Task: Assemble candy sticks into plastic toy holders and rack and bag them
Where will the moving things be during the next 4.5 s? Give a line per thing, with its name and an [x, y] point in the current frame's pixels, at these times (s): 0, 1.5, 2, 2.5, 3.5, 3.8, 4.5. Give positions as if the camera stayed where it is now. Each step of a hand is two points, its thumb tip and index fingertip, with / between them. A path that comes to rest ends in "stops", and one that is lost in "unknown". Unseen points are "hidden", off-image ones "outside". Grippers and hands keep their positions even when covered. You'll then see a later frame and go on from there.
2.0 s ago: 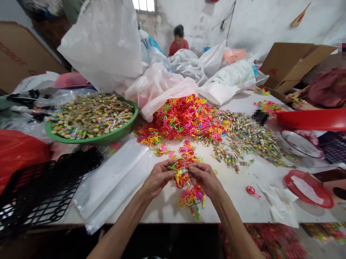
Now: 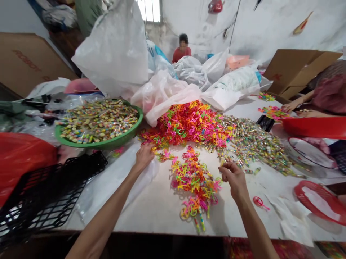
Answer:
orange plastic toy holder: hidden hidden [171, 206] [150, 196] stops
candy stick: [223, 163] [190, 179] [214, 188] [215, 185] [220, 193] [224, 195] [213, 166]
left hand: [151, 152]/[155, 145] [168, 174]/[168, 166] [164, 203]/[169, 202] [160, 155]/[164, 155] [184, 151]/[189, 152] [197, 149]/[195, 149] [202, 164]/[200, 163]
right hand: [219, 166]/[223, 167] [194, 177]/[195, 176] [211, 187]/[212, 185] [211, 184]/[213, 183] [215, 192]/[217, 192] [221, 192]/[222, 193] [214, 167]/[216, 166]

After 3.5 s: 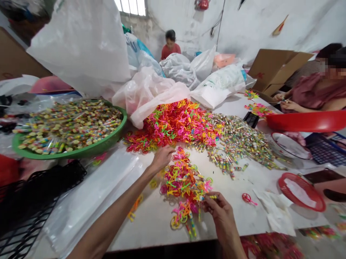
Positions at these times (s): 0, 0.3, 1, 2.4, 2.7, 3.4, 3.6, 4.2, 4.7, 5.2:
candy stick: [210, 197] [214, 199] [202, 171] hidden hidden hidden hidden hidden hidden hidden
pink plastic toy holder: hidden hidden hidden hidden hidden hidden hidden [192, 164] [189, 171] [187, 175]
candy stick: hidden hidden hidden hidden hidden hidden hidden [201, 169] [200, 177] [200, 181]
left hand: [173, 155]/[179, 155] [187, 151]/[185, 150] [190, 170]/[189, 168] [192, 182]/[189, 176] [199, 183]/[194, 177] [182, 151]/[184, 151] [187, 150]/[186, 147] [193, 168]/[188, 161] [190, 174]/[186, 163] [193, 179]/[191, 170]
right hand: [206, 196]/[207, 196] [211, 196]/[212, 197] [203, 171]/[205, 170] [203, 184]/[205, 181] [208, 184]/[208, 181] [218, 161]/[215, 161] [217, 161]/[214, 159] [204, 168]/[207, 166] [201, 178]/[202, 174] [204, 183]/[206, 180]

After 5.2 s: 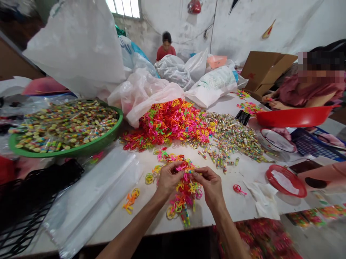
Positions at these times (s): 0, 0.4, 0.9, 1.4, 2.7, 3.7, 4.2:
left hand: [186, 171]/[184, 163] [186, 174]/[186, 166] [188, 173]/[188, 166] [163, 155]/[165, 156] [183, 186]/[183, 175] [185, 180]/[186, 169] [152, 155]/[157, 153]
right hand: [196, 173]/[198, 171] [194, 174]/[194, 170] [195, 177]/[195, 173] [209, 159]/[207, 157] [191, 181]/[191, 179] [190, 182]/[187, 180] [176, 193]/[174, 181]

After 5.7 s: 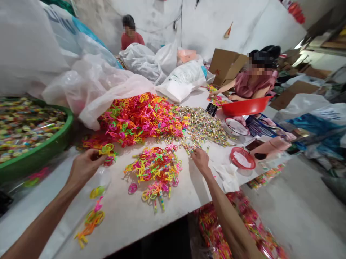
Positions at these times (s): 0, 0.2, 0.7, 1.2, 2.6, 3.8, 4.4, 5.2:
yellow plastic toy holder: [106, 150] [110, 158] [124, 175] [151, 175] hidden hidden hidden hidden
candy stick: hidden hidden [190, 152] [161, 177] hidden hidden hidden hidden
green plastic toy holder: hidden hidden hidden hidden hidden [133, 181] [140, 183] hidden
candy stick: hidden hidden hidden hidden hidden [142, 174] [146, 181] hidden
left hand: [108, 155]/[103, 156] [118, 163]/[115, 162] [128, 181]/[129, 179] [156, 182]/[157, 177] [107, 154]/[109, 149] [134, 179]/[138, 172] [142, 180]/[144, 178] [115, 153]/[112, 154]
right hand: [194, 153]/[193, 153] [193, 152]/[192, 149] [193, 158]/[190, 154] [164, 175]/[165, 171] [169, 156]/[168, 154] [146, 173]/[144, 173] [148, 183]/[147, 179] [194, 151]/[192, 149]

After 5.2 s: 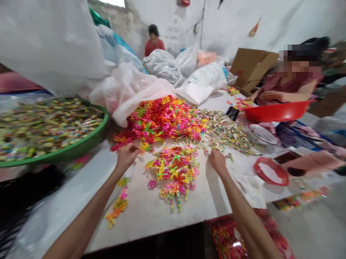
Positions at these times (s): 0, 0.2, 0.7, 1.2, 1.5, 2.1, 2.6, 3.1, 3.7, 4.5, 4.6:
yellow plastic toy holder: hidden hidden [144, 144] [155, 171] [161, 173] [169, 176] [169, 172] [171, 175] hidden hidden hidden
candy stick: hidden [209, 154] [198, 162] [166, 175] [169, 179] [175, 183] [175, 179] [177, 182] [190, 155] hidden hidden
green plastic toy holder: hidden hidden hidden [144, 148] [144, 148] [144, 148] [144, 148] [144, 148] [143, 152] [142, 156] [139, 157]
candy stick: hidden hidden hidden hidden hidden hidden hidden hidden hidden [202, 163] [194, 164]
left hand: [139, 150]/[137, 150] [134, 149]/[135, 149] [147, 149]/[145, 149] [159, 177]/[163, 173] [165, 181]/[169, 176] [171, 185]/[174, 182] [170, 181]/[174, 178] [173, 184]/[175, 183] [151, 145]/[151, 141] [144, 159]/[141, 157] [143, 159]/[139, 158]
right hand: [212, 155]/[210, 153] [210, 156]/[210, 154] [197, 163]/[197, 161] [171, 172]/[169, 173] [172, 177]/[171, 178] [177, 179]/[175, 180] [178, 176]/[177, 176] [180, 177]/[178, 179] [192, 155]/[189, 153] [202, 160]/[201, 162] [194, 165]/[193, 164]

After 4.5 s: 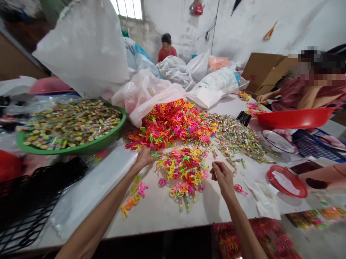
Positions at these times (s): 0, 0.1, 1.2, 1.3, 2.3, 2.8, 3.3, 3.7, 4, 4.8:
green plastic toy holder: [155, 155] [153, 155] [174, 177] [175, 177] [188, 151] stops
candy stick: [213, 165] [206, 166] [182, 179] [182, 181] hidden hidden hidden hidden hidden hidden
red plastic toy holder: hidden hidden hidden hidden hidden hidden [141, 158] [155, 181] [164, 181] [176, 194]
candy stick: hidden hidden hidden hidden hidden hidden [189, 171] [172, 176] [177, 182] [184, 199]
left hand: [157, 158]/[154, 156] [156, 157]/[153, 157] [178, 181]/[181, 180] [181, 182]/[182, 181] [170, 162]/[168, 157] [153, 155]/[151, 155] [144, 163]/[141, 160] [163, 186]/[165, 166] [169, 188]/[169, 172] [180, 207]/[183, 186]
right hand: [213, 162]/[212, 164] [206, 166]/[204, 166] [184, 178]/[183, 177] [184, 179]/[183, 180] [196, 164]/[194, 161] [234, 169]/[234, 165] [184, 174]/[186, 171] [168, 177]/[171, 175] [178, 182]/[178, 181] [184, 204]/[183, 202]

